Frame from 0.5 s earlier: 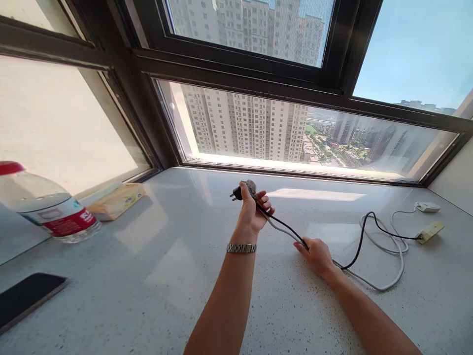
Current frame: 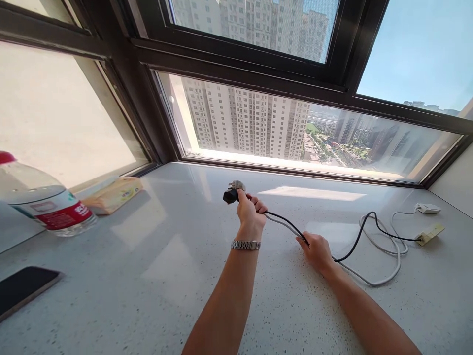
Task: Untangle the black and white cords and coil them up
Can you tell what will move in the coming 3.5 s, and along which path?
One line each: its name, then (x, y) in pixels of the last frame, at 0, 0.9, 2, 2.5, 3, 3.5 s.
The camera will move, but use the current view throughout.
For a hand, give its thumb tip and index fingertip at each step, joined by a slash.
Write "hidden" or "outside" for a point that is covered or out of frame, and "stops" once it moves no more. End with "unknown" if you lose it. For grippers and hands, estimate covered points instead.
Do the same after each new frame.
black and white power strip cords: (292, 228) (309, 279) (309, 255) (325, 275) (260, 228) (176, 251)
left hand: (238, 188)/(249, 197) (288, 191)/(269, 204) (337, 227)/(334, 220) (341, 242)/(351, 231) (272, 171)/(273, 199) (130, 175)/(168, 207)
right hand: (298, 237)/(304, 247) (337, 233)/(368, 254) (342, 206)/(327, 230) (361, 197)/(342, 226) (291, 231)/(298, 243) (314, 234)/(329, 236)

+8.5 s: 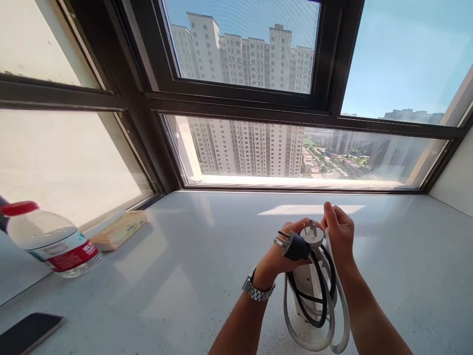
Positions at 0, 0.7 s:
black and white power strip cords: (314, 281) (292, 264)
left hand: (328, 260)/(321, 237) (293, 214)/(287, 220)
right hand: (324, 206)/(327, 230) (302, 220)/(309, 239)

